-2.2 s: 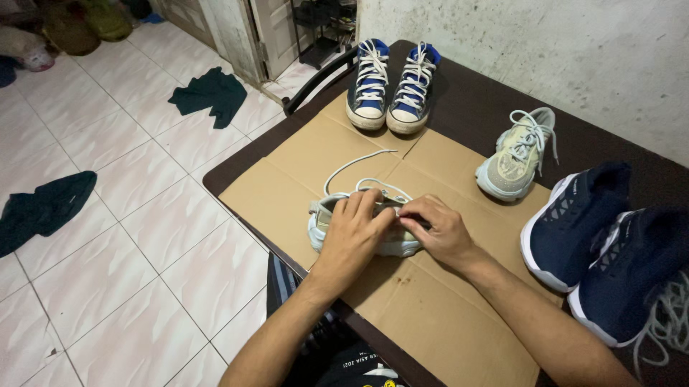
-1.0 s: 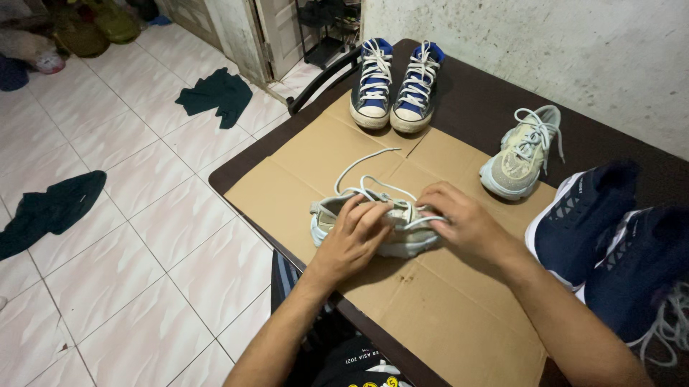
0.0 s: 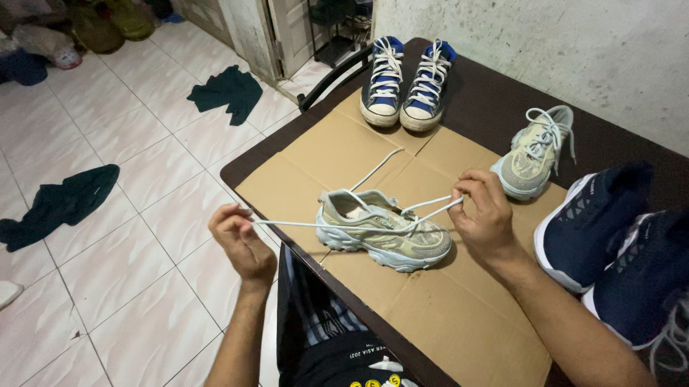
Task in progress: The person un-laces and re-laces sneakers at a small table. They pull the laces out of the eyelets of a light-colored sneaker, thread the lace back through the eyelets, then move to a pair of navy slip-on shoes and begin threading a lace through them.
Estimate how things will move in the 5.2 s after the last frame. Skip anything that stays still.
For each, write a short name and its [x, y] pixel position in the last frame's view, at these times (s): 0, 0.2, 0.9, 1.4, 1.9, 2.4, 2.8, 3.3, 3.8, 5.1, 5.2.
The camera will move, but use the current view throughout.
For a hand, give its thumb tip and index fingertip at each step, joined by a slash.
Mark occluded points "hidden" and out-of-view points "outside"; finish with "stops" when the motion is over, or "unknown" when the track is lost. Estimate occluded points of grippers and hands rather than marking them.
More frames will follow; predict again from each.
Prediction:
cream and pale blue sneaker: [384, 232] [384, 232] [382, 232] [380, 229] [375, 222] [374, 224] [376, 220] [393, 213] [403, 214] [388, 214] [388, 214]
pale blue shoelace: [393, 228] [393, 226] [388, 224] [386, 225] [378, 210] [375, 211] [379, 211] [388, 200] [400, 151] [372, 202] [371, 203]
left hand: [246, 222]/[249, 220] [273, 207]/[262, 200] [302, 229]/[303, 224] [356, 243]/[341, 215] [359, 200]/[355, 180] [338, 164]/[335, 162] [397, 253]/[355, 195] [359, 242]/[375, 178] [376, 230]/[380, 165] [362, 226]/[362, 214] [362, 221]/[359, 213]
right hand: [453, 193]/[457, 187] [428, 211]/[431, 206] [410, 243]/[413, 212] [407, 268]/[404, 200] [406, 248]/[403, 197] [413, 180]/[415, 176] [397, 200]/[388, 185] [422, 221]/[422, 213] [432, 145]/[409, 148] [399, 200]/[403, 195] [411, 192]/[413, 190]

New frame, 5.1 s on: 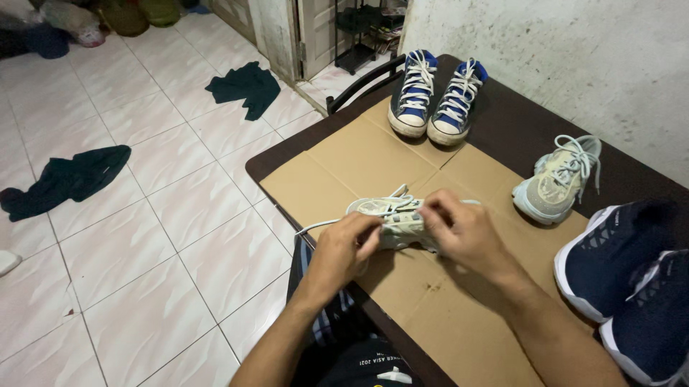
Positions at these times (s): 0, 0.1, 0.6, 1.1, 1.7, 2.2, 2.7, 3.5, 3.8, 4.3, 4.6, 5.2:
pale blue shoelace: [392, 211] [391, 211] [390, 211] [394, 211] [389, 211] [390, 212] [390, 212] [390, 211] [394, 209] [405, 211] stops
left hand: [380, 233]/[381, 221] [380, 228]/[378, 220] [384, 229]/[380, 220] [387, 229]/[384, 218] [380, 228]/[376, 219] [381, 228]/[377, 220] [383, 228]/[379, 220] [384, 226]/[380, 218] [392, 224]/[388, 215] [383, 231]/[381, 213] [378, 230]/[381, 213] [389, 239]/[381, 198]
right hand: [420, 211]/[424, 207] [432, 204]/[435, 203] [414, 220]/[419, 212] [414, 223]/[415, 213] [405, 230]/[399, 213] [405, 231]/[399, 213] [405, 231]/[399, 212] [405, 230]/[400, 212] [403, 232]/[397, 210] [458, 203]/[457, 198] [463, 238]/[462, 235] [486, 215]/[497, 204]

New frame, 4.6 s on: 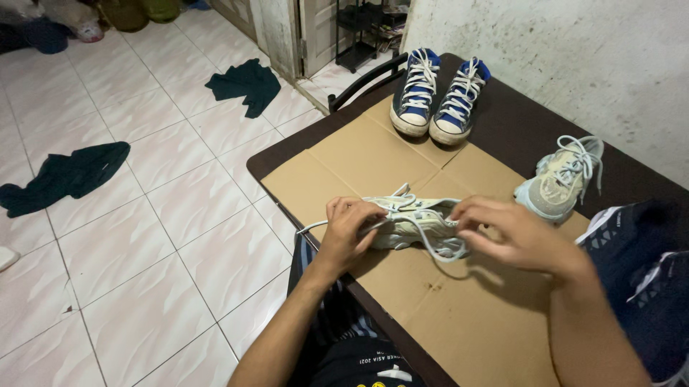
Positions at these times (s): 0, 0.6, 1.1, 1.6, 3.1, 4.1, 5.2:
pale blue shoelace: [409, 217] [408, 212] [391, 211] [419, 226] [438, 211] [444, 225] [433, 219]
left hand: [378, 229]/[382, 212] [390, 238]/[383, 197] [396, 237]/[381, 190] [412, 248]/[392, 199] [433, 183]/[441, 170] [451, 194]/[450, 179] [418, 214]/[416, 207]
right hand: [464, 238]/[463, 235] [487, 215]/[499, 204] [403, 231]/[405, 216] [459, 234]/[448, 217] [531, 210]/[522, 202] [472, 227]/[471, 221] [456, 220]/[459, 221]

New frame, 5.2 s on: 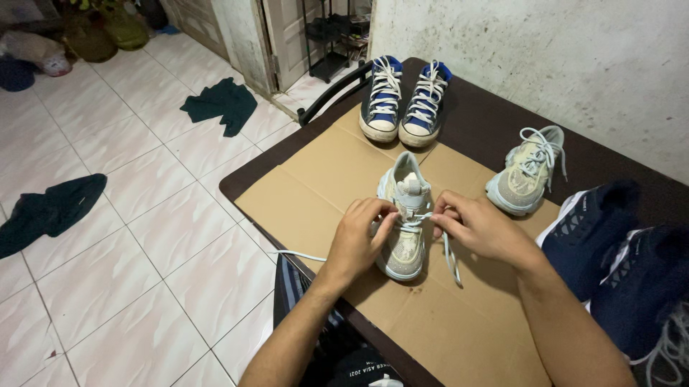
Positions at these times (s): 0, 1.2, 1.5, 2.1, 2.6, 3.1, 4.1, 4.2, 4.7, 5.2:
pale blue shoelace: [412, 220] [408, 216] [406, 215] [384, 211] [381, 212] [380, 214] [392, 214] [394, 216] [397, 216] [402, 216]
left hand: [396, 218]/[393, 211] [389, 216]/[386, 203] [377, 199]/[374, 194] [294, 143]/[292, 145] [332, 158]/[329, 153] [356, 206]/[363, 196] [335, 218]/[333, 215] [351, 226]/[347, 217] [395, 232]/[393, 222] [394, 222]/[392, 212]
right hand: [434, 219]/[438, 220] [437, 228]/[440, 232] [432, 230]/[430, 226] [426, 196]/[424, 176] [417, 195]/[408, 194] [416, 192]/[413, 177] [456, 212]/[436, 205] [443, 226]/[415, 215] [420, 223]/[415, 212] [427, 220]/[419, 198]

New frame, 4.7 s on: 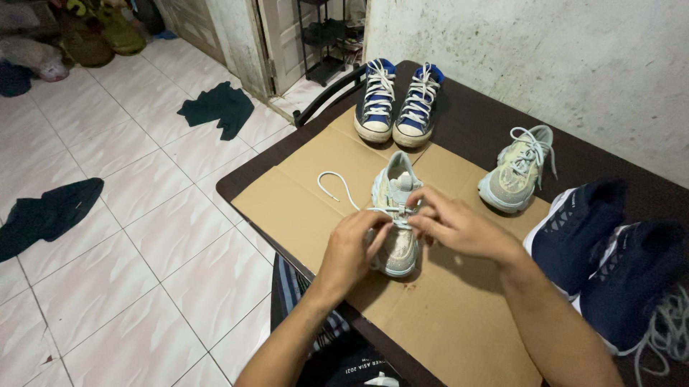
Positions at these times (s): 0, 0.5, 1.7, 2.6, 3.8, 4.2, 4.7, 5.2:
pale blue shoelace: [392, 215] [397, 215] [411, 212] [408, 216] [394, 212] [396, 212] [390, 203] [411, 219]
left hand: [390, 230]/[387, 220] [389, 220]/[386, 211] [385, 226]/[382, 210] [386, 228]/[379, 207] [372, 211]/[371, 205] [375, 211]/[371, 208] [259, 152]/[259, 147] [419, 215]/[415, 199]
right hand: [414, 222]/[410, 211] [421, 219]/[413, 198] [475, 184]/[475, 173] [456, 197]/[463, 186] [413, 189]/[412, 187] [428, 188]/[418, 190] [426, 188]/[423, 191] [436, 222]/[418, 219]

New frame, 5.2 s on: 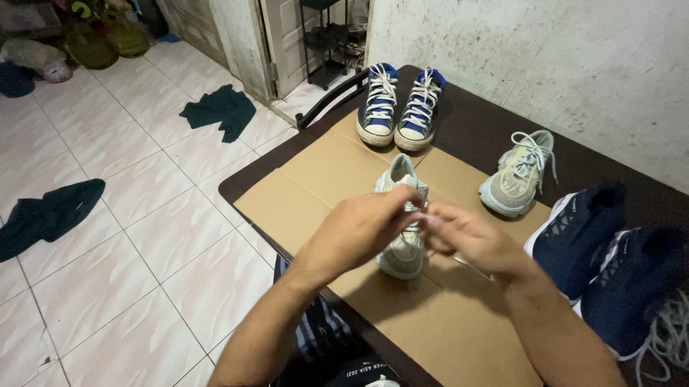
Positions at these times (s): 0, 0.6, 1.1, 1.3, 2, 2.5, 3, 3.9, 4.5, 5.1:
pale blue shoelace: [412, 223] [411, 224] [406, 224] [405, 224] [397, 217] [398, 218] [395, 213] [396, 210] [391, 216] [392, 219]
left hand: [420, 218]/[417, 202] [407, 202]/[405, 194] [394, 212]/[402, 184] [391, 220]/[406, 192] [389, 218]/[392, 205] [389, 217]/[380, 198] [334, 186]/[337, 186] [304, 185]/[318, 185] [326, 191]/[321, 178] [321, 205]/[329, 207]
right hand: [437, 225]/[419, 222] [415, 203]/[407, 198] [406, 209]/[403, 203] [408, 213]/[408, 207] [401, 216]/[403, 209] [399, 210]/[397, 208] [411, 210]/[405, 193] [422, 205]/[417, 190] [416, 187]/[416, 175] [411, 192]/[405, 185]

